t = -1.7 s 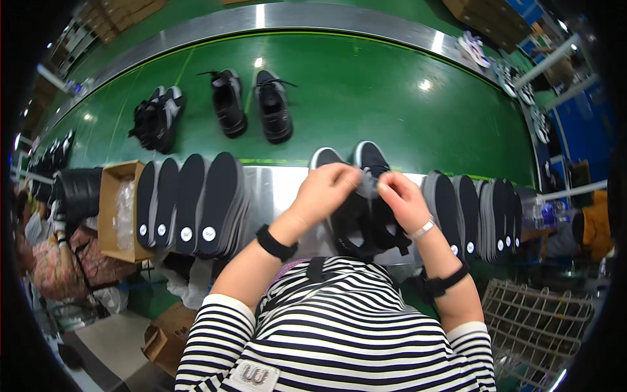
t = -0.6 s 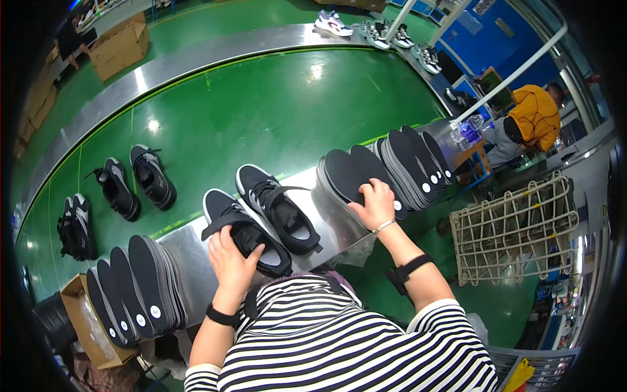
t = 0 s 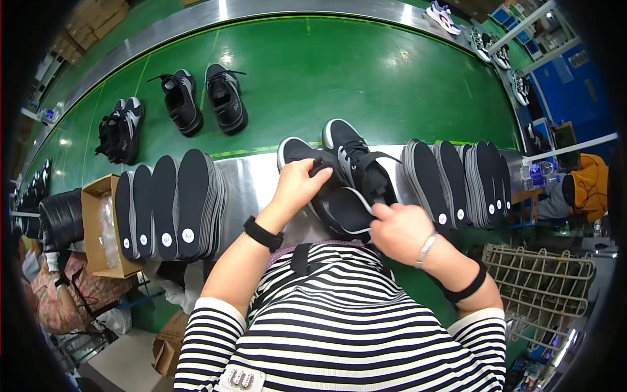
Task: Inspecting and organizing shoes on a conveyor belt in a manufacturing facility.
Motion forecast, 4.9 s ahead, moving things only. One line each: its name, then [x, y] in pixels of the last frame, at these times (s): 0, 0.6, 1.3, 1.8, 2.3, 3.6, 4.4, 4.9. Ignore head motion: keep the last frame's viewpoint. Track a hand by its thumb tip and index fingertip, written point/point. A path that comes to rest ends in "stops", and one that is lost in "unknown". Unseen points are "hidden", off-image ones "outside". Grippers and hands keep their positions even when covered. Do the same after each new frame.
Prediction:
black and grey strap sneaker: [321, 186] [321, 187] [318, 185] [323, 186] [299, 183] [250, 173] stops
black and grey strap sneaker: [361, 165] [361, 165] [361, 165] [361, 165] [361, 165] [356, 173] [345, 183] [348, 188]
black insole with size sticker: [350, 210] [343, 207] [341, 204] [340, 202] [313, 199] hidden [249, 196] [249, 196]
black insole with size sticker: [452, 179] [452, 179] [452, 179] [452, 179] [452, 179] [447, 169] [418, 240] [374, 210]
left hand: [325, 170]/[320, 170] [325, 164]/[321, 162] [325, 165]/[322, 161] [328, 163]/[324, 160] [285, 170]/[291, 162] [352, 193]/[355, 152] [353, 167]/[347, 162] [353, 165]/[349, 166]
right hand: [379, 236]/[384, 234] [361, 241]/[372, 227] [342, 217]/[344, 215] [354, 238]/[352, 224] [331, 223]/[327, 207] [434, 187]/[444, 181] [406, 229]/[408, 241] [387, 248]/[394, 219]

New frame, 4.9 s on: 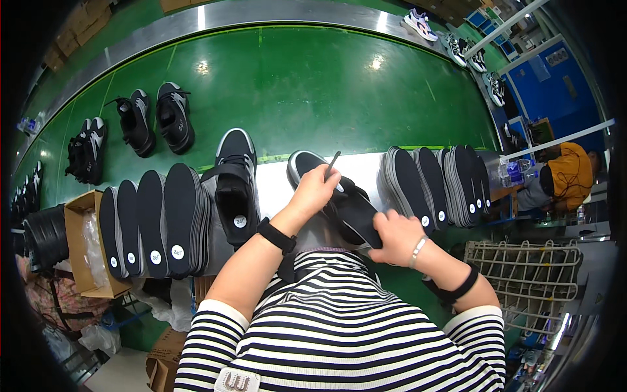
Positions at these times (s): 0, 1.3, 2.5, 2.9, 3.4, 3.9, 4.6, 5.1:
black and grey strap sneaker: [236, 186] [236, 186] [243, 189] [276, 186] stops
black and grey strap sneaker: [333, 197] [333, 196] [337, 186] [334, 181] stops
black insole with size sticker: [237, 210] [237, 210] [248, 212] [291, 207] stops
black insole with size sticker: [361, 218] [349, 213] [353, 205] stops
black and grey strap sneaker: [174, 118] [174, 118] [174, 118] [174, 118] [174, 118] [147, 111] [170, 114] [164, 103]
left hand: [337, 175]/[333, 175] [340, 177]/[334, 176] [250, 227]/[224, 202] [291, 228]/[274, 207] [143, 160]/[136, 155] [158, 144]/[152, 137] [152, 120]/[149, 110] [157, 115]/[160, 97]
right hand: [375, 253]/[380, 225] [365, 244]/[361, 228] [359, 233]/[367, 219] [311, 245]/[309, 224] [493, 350]/[509, 324] [520, 304]/[516, 265] [500, 238]/[487, 201] [492, 245]/[481, 206]

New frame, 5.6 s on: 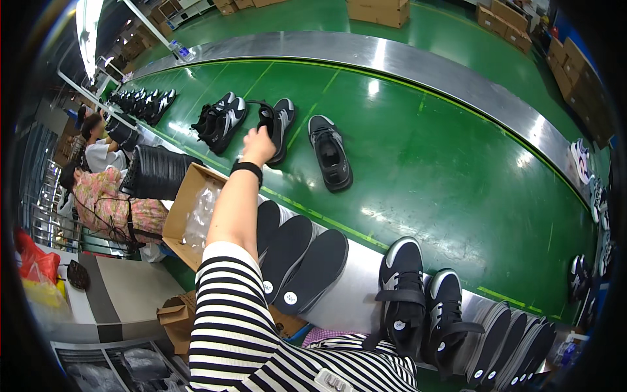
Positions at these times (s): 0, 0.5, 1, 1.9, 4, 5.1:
black and grey strap sneaker: [445, 318] [445, 318] [445, 318] [445, 318] [441, 300] [431, 316]
black insole with size sticker: [442, 340] hidden hidden hidden hidden [424, 329]
black and grey strap sneaker: [276, 130] [276, 136] [266, 155] stops
left hand: [270, 143]/[265, 127] [260, 158]/[264, 155] [326, 149]/[335, 128] unknown
right hand: outside outside/[518, 386] [470, 327]/[480, 310] [470, 332]/[479, 322] [395, 338]/[402, 312] [442, 316]/[440, 316]

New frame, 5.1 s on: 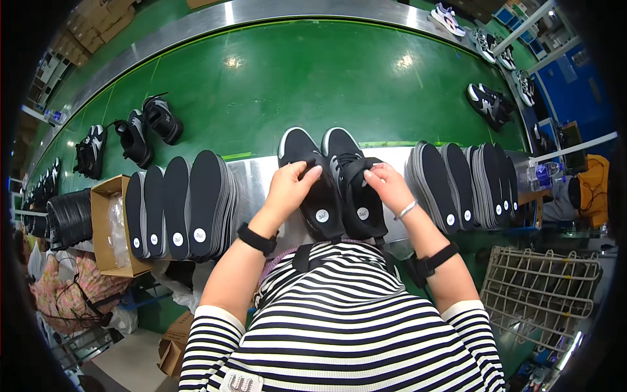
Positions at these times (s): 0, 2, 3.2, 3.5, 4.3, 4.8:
black and grey strap sneaker: [310, 183] [225, 92] stops
black and grey strap sneaker: [353, 183] [260, 91] stops

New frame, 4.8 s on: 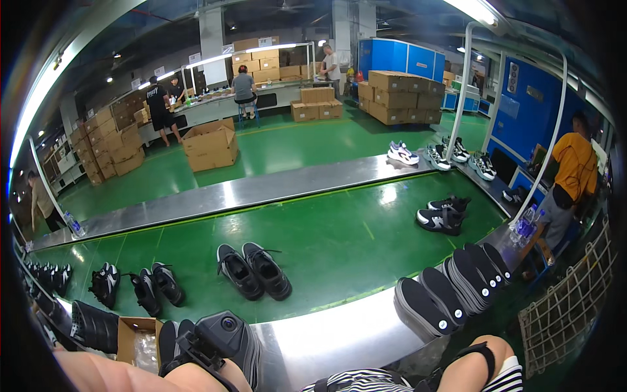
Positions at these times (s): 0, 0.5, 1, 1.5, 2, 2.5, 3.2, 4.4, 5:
black and grey strap sneaker: [438, 222] [438, 222] [438, 222] [438, 222] [438, 222] [438, 222] [427, 229] [362, 309] [342, 331]
black and grey strap sneaker: [449, 206] [449, 206] [449, 206] [449, 206] [449, 206] [449, 206] [440, 209] [384, 285] [372, 321]
right hand: outside [453, 250]/[395, 250] [384, 319]/[338, 320] [404, 334]/[403, 325] [413, 374]/[408, 365] [475, 327]/[463, 338] [448, 237]/[445, 230] [393, 320]/[396, 311] [426, 381]/[423, 378]

